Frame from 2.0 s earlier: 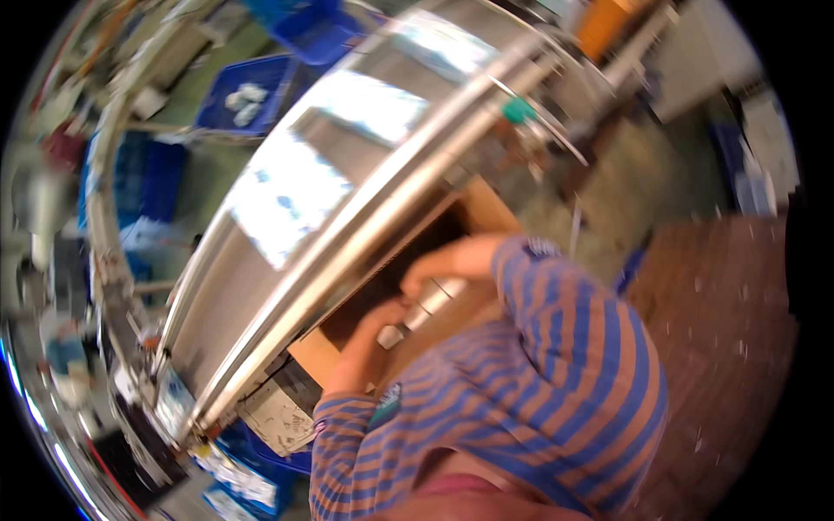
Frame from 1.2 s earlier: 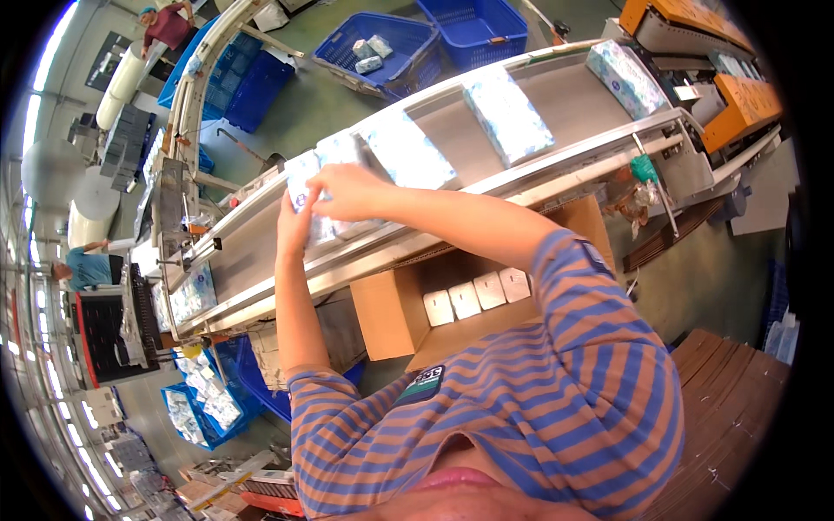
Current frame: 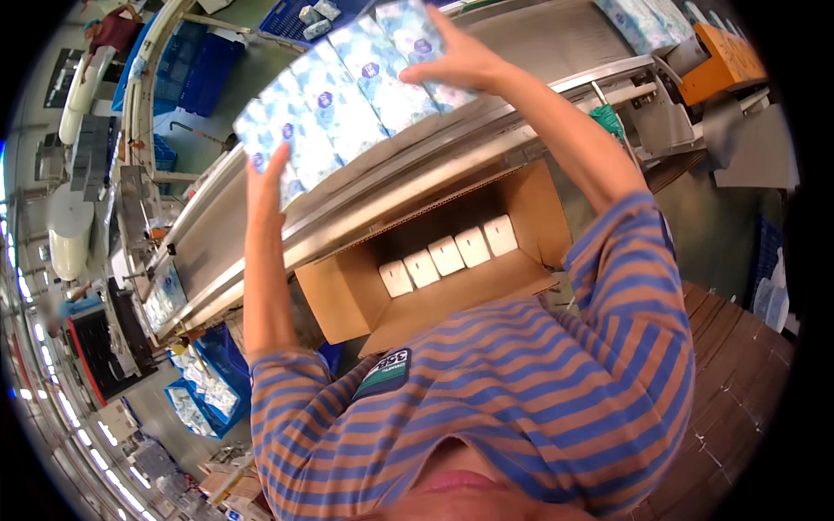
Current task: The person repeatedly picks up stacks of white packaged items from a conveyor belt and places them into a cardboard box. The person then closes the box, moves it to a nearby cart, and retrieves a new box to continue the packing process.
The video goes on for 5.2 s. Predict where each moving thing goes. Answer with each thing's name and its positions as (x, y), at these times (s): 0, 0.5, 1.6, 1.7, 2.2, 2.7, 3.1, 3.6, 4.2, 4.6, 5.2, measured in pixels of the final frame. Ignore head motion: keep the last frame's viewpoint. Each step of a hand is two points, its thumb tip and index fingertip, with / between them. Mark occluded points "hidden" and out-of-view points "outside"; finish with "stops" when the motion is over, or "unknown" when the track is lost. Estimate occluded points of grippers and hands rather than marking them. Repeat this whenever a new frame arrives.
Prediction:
row of white and blue tissue packs: (352, 98) (439, 249) (435, 213) stops
row of white and blue tissue packs: (645, 22) (645, 22) (466, 39) (438, 59) (370, 85) (381, 81) (348, 101) (402, 262) (446, 265) stops
row of white and blue tissue packs: hidden hidden hidden hidden hidden (633, 3) (633, 3) (633, 3) (454, 48) (383, 77) (476, 32)
left hand: (284, 142)/(265, 133) (382, 273)/(356, 258) (418, 86)/(365, 50) (385, 114)/(330, 78) (347, 124)/(291, 109) (338, 123)/(293, 117) (307, 138)/(273, 133) (329, 312)/(259, 245) (388, 126)/(334, 91) (370, 100)/(334, 88) (443, 57)/(390, 33)
right hand: (405, 74)/outside (488, 227)/(508, 173) (431, 59)/(449, 49) (423, 85)/(455, 54) (396, 96)/(425, 53) (457, 45)/(492, 26) (418, 83)/(441, 23) (500, 234)/(522, 106) (431, 132)/(439, 117) (386, 102)/(412, 57) (520, 32)/(542, 1)

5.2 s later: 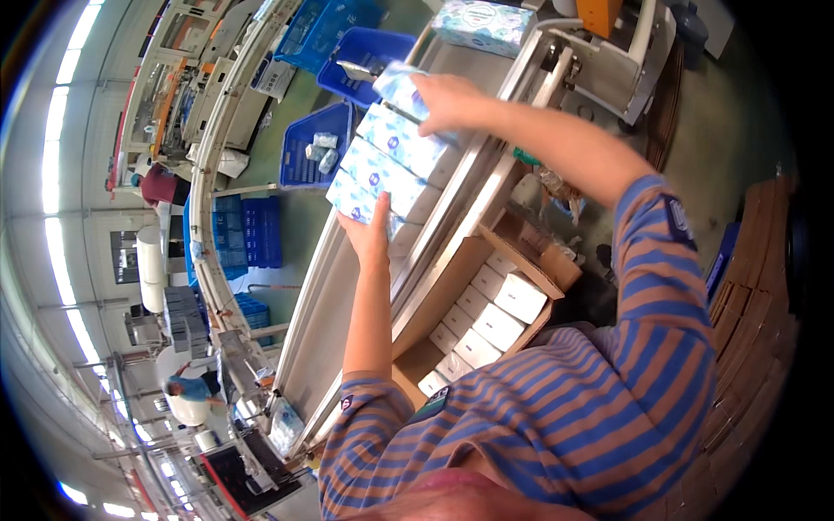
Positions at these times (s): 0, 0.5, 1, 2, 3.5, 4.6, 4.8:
brown cardboard box: (476, 319) (476, 319) (476, 319) (476, 319) (549, 295) outside outside
row of white and blue tissue packs: (395, 156) (374, 194) (374, 336) (447, 326) hidden hidden hidden
left hand: (386, 196)/(347, 194) (358, 255)/(336, 252) (362, 394)/(328, 381) (404, 398)/(386, 400) (488, 377)/(508, 367) outside outside
right hand: (423, 128)/(422, 79) (413, 162)/(407, 110) (435, 305)/(413, 201) (522, 248)/(529, 219) (563, 179)/(565, 177) outside outside

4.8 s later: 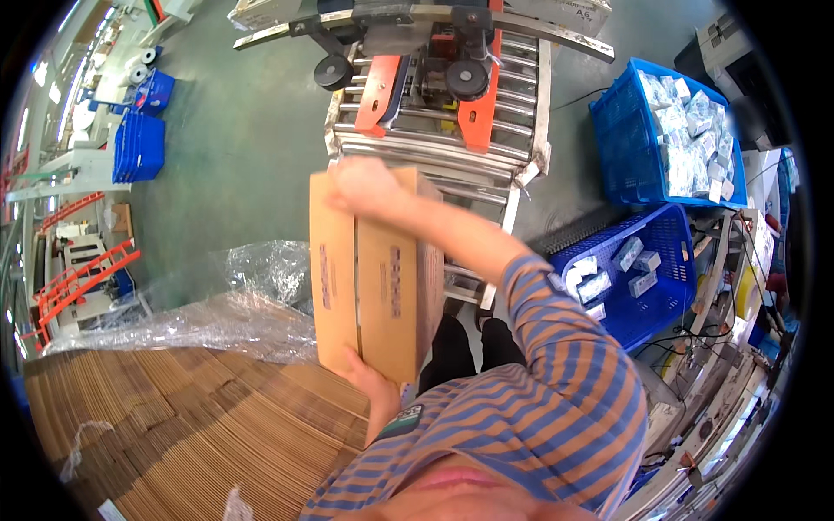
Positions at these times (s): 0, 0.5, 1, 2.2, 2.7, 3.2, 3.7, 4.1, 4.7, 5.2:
brown cardboard box: (375, 274) (404, 108) (427, 89) hidden hidden hidden hidden hidden hidden hidden
left hand: (342, 344)/(329, 341) (339, 146)/(307, 172) (351, 63)/(319, 88) (517, 485)/(521, 476) (492, 506)/(500, 496) outside/(479, 513) (470, 516)/(476, 505) outside/(483, 511) outside outside
right hand: (330, 199)/(340, 176) (471, 232)/(488, 213) (507, 392)/(508, 395) (448, 508)/(443, 501) outside outside outside outside outside outside

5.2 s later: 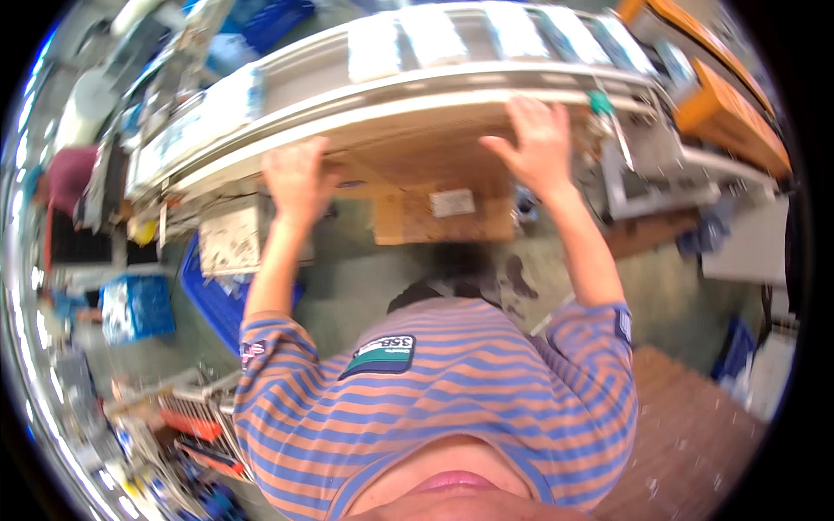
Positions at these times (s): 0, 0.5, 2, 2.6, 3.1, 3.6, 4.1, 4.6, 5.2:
brown cardboard box: (424, 150) (419, 171) (578, 171) (531, 155) (561, 186) (592, 170) stops
row of white and blue tissue packs: hidden hidden hidden hidden (629, 55) (629, 55) (585, 51) (634, 70) (636, 75)
left hand: (345, 168)/(333, 139) (379, 241)/(349, 226) (503, 168)/(495, 153) (460, 173)/(448, 131) (538, 69)/(528, 37) (568, 145)/(568, 110) (550, 52)/(519, 42) (615, 73)/(585, 51) (605, 58)/(571, 43)
right hand: (500, 135)/(520, 99) (538, 137)/(552, 129) (678, 186)/(654, 168) (615, 172)/(607, 167) (646, 183)/(643, 186) (645, 166)/(642, 166) (551, 56)/(561, 42) (656, 71)/(669, 73) (686, 96)/(685, 93)

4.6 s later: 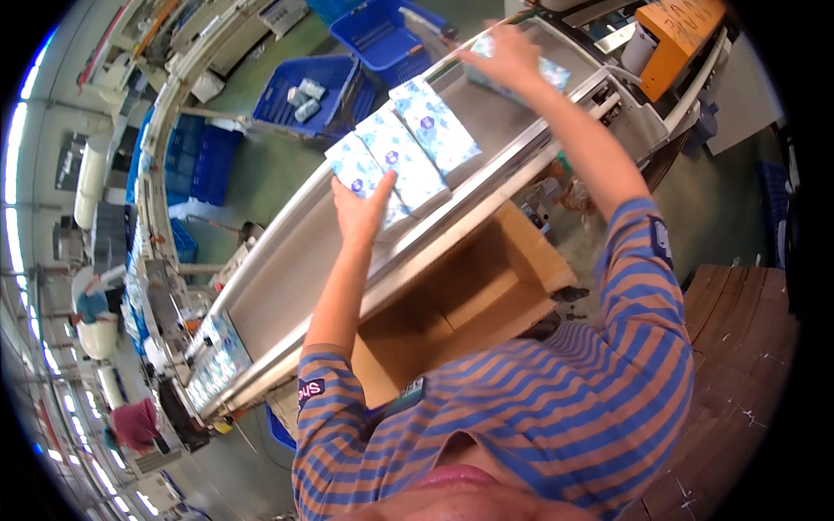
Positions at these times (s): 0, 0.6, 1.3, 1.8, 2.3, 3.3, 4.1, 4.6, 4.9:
row of white and blue tissue packs: (404, 154) (431, 126) (358, 192) (370, 184) (444, 350) (460, 312) stops
row of white and blue tissue packs: hidden hidden hidden (574, 44) (574, 44) (371, 172) (404, 144) (358, 188) (396, 334)
left hand: (392, 175)/(348, 168) (358, 181)/(321, 188) (315, 239)/(286, 235) (327, 223)/(308, 213) (386, 376)/(347, 342) (355, 206)/(341, 194) (360, 199)/(315, 193) (306, 232)/(299, 220) (338, 394)/(296, 357)
right hand: (462, 72)/(491, 39) (537, 62)/(536, 50) (549, 48)/(573, 44) (402, 152)/(422, 92) (480, 326)/(484, 236) (388, 186)/(396, 146) (460, 107)/(492, 83) (402, 156)/(410, 86) (490, 325)/(483, 192)

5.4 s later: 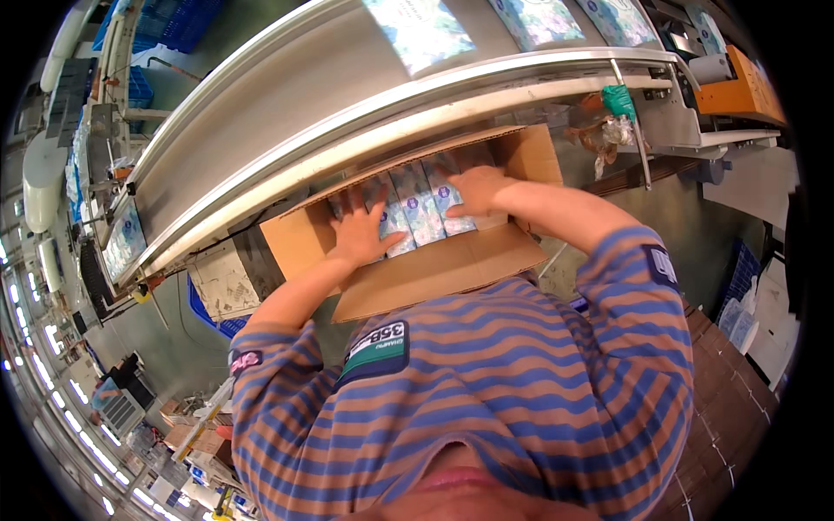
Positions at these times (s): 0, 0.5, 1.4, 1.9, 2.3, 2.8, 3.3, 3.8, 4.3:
row of white and blue tissue packs: (414, 208) (418, 179) stops
row of white and blue tissue packs: (534, 22) (534, 22) (388, 26) outside outside (386, 19) (426, 242) (428, 233) (428, 233)
row of white and blue tissue packs: hidden hidden hidden hidden hidden (613, 19) (613, 19) outside (372, 28)
left hand: (404, 243)/(381, 192) (375, 194)/(368, 178) (379, 37)/(335, 31) outside (439, 7)/(402, 3) (315, 53)/(294, 47) (335, 265)/(311, 215) (494, 33)/outside (389, 24)/(350, 14)
right hand: (449, 221)/(452, 183) (444, 214)/(452, 178) (426, 18)/outside outside outside/(655, 6) (445, 1)/outside (474, 218)/(484, 136) outside (433, 5)/outside

